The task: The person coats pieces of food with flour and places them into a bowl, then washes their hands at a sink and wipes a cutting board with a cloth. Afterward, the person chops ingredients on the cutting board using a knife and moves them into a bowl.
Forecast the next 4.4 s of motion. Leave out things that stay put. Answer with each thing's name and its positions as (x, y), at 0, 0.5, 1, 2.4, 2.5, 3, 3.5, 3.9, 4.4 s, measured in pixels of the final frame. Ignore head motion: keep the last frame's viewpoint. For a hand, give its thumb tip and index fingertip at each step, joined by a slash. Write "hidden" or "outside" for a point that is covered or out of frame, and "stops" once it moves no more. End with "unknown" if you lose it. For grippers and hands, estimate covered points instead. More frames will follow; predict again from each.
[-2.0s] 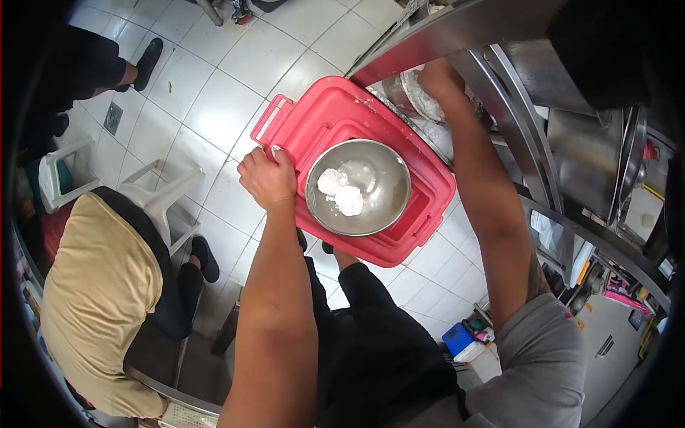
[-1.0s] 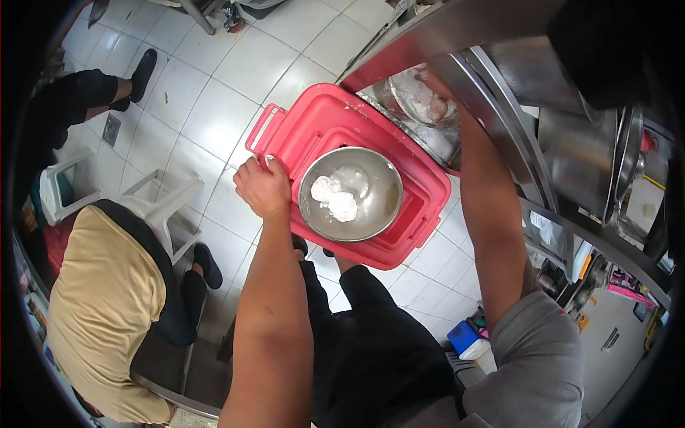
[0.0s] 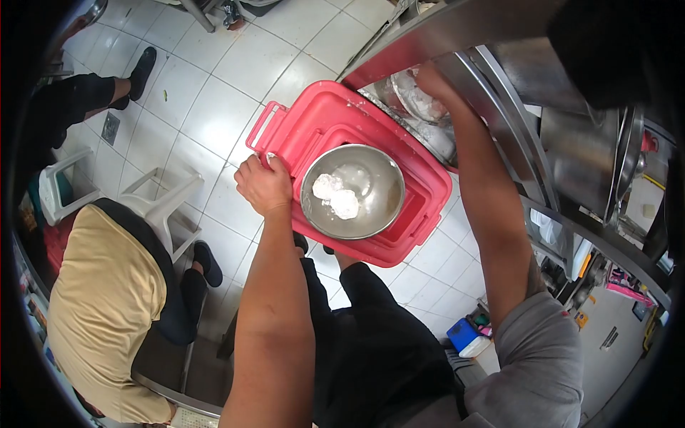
flour-coated food piece: (430, 105) (430, 100) (429, 96) (348, 175) stops
right hand: (410, 65)/(411, 56) (406, 75)/(398, 52) (409, 81)/(412, 59) (427, 85)/(414, 68) (422, 78)/(419, 64) (400, 72)/(402, 50) (399, 69)/(401, 48) (407, 82)/(401, 57) (407, 72)/(403, 53)

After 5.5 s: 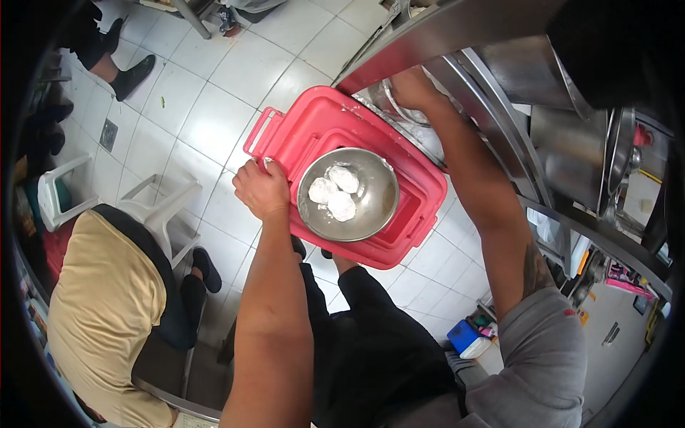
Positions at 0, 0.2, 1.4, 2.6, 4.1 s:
flour-coated food piece: hidden hidden (431, 93) (328, 189) (328, 189)
right hand: (390, 86)/(384, 68) (395, 85)/(392, 63) (429, 102)/(426, 86) (403, 88)/(402, 71) (403, 74)/(398, 53)

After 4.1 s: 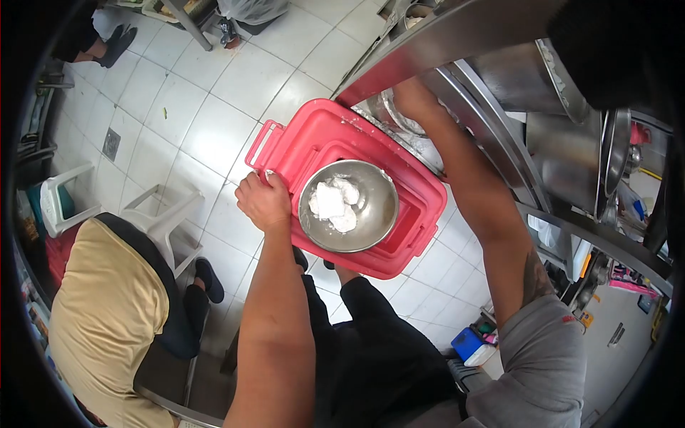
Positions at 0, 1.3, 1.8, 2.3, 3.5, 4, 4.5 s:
flour-coated food piece: hidden hidden hidden (425, 109) (366, 201) stops
right hand: (401, 85)/(395, 65) (403, 87)/(398, 73) (410, 97)/(409, 73) (414, 121)/(419, 97) (409, 90)/(402, 72) (410, 86)/(407, 74) (409, 91)/(409, 77)

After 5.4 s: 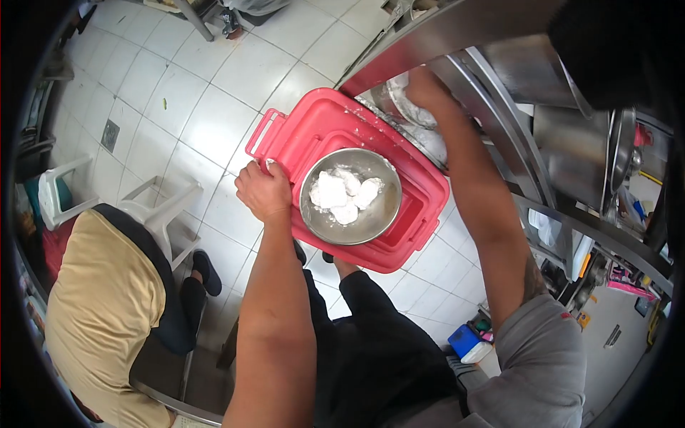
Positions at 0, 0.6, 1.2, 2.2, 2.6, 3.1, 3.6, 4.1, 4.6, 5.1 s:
steel mixing bowl: (350, 197) (350, 197) (350, 194) (571, 307) (631, 194) hidden hidden hidden hidden hidden
flour-coated food piece: hidden (414, 84) (427, 190) hidden hidden hidden hidden hidden hidden hidden
left hand: (269, 162)/(257, 166) (270, 163)/(258, 166) (313, 221)/(318, 217) (564, 313)/(563, 314) (629, 203)/(629, 202) (627, 137)/(625, 133) (630, 218)/(629, 214) (550, 290)/(547, 289) (568, 269)/(566, 266) (585, 313)/(584, 311)
right hand: (410, 82)/(411, 69) (416, 79)/(418, 64) (429, 190)/(424, 173) (479, 372)/(481, 367) (467, 376)/(468, 374) (466, 396)/(462, 394) (482, 391)/(480, 388) (535, 359)/(537, 355) (564, 337)/(566, 334) (566, 324)/(568, 321)

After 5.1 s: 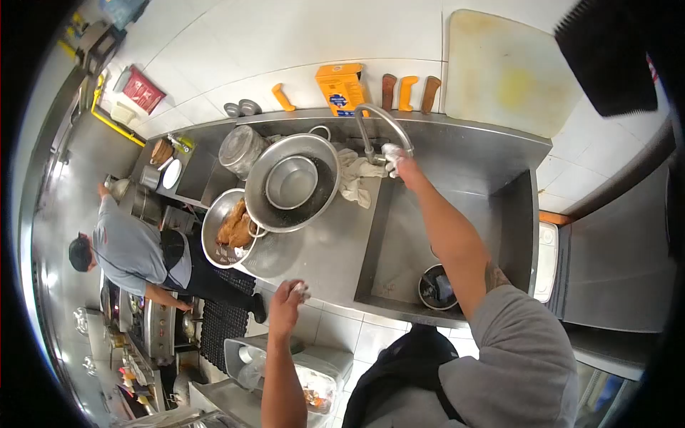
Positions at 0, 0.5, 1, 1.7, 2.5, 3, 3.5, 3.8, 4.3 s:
left hand: (299, 289)/(302, 282) (410, 165)/(408, 168) (415, 156)/(410, 155) (406, 184)/(402, 175) (391, 275)/(387, 273) (356, 381)/(356, 384) outside unknown
right hand: (398, 152)/(390, 148) (407, 162)/(396, 166) (424, 163)/(416, 157) (407, 177)/(408, 169) (379, 168)/(378, 171) (385, 202)/(387, 197) (357, 388)/(349, 380) (367, 416)/(365, 410) outside

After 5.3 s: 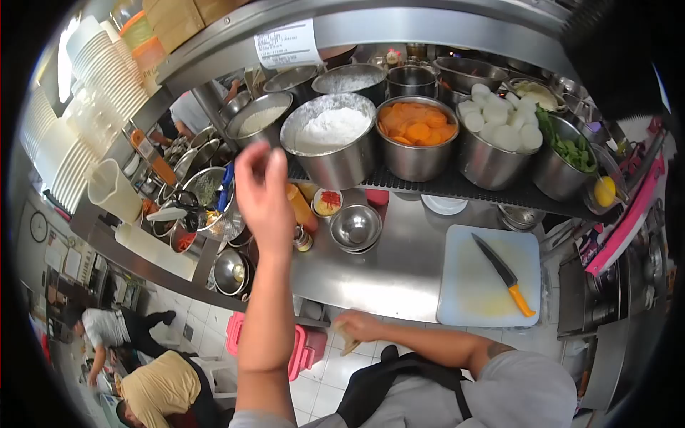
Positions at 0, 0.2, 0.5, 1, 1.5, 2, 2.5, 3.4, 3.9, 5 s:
brown cloth: (347, 336) (380, 270) (403, 272) (403, 272) (403, 272) (360, 263) (314, 287) (322, 274) stops
paper order ticket: (287, 45) (289, 45) (282, 55) (605, 119) (604, 94) hidden hidden hidden hidden hidden
orange-handled knife: (504, 274) (504, 274) (504, 274) (504, 274) (504, 274) (504, 274) (503, 271) (494, 284) (488, 288) (497, 270)
small empty steel bowl: (355, 227) (355, 227) (355, 227) (355, 227) (355, 227) (355, 227) (355, 227) (349, 222) (345, 205) (418, 265)
left hand: (277, 158)/(268, 150) (264, 58)/(260, 72) (267, 63)/(268, 71) (596, 116)/(589, 118) (571, 178)/(555, 174) (376, 278)/(374, 267) (327, 283)/(320, 281) (330, 211)/(326, 210) (330, 217)/(328, 211) (231, 275)/(231, 276)
right hand: (347, 324)/(337, 319) (381, 277)/(380, 263) (448, 300)/(449, 289) (530, 331)/(533, 325) (535, 338)/(536, 334) (528, 328)/(528, 322) (521, 314)/(524, 306) (497, 323)/(503, 318) (493, 328)/(499, 321) (504, 305)/(508, 296)

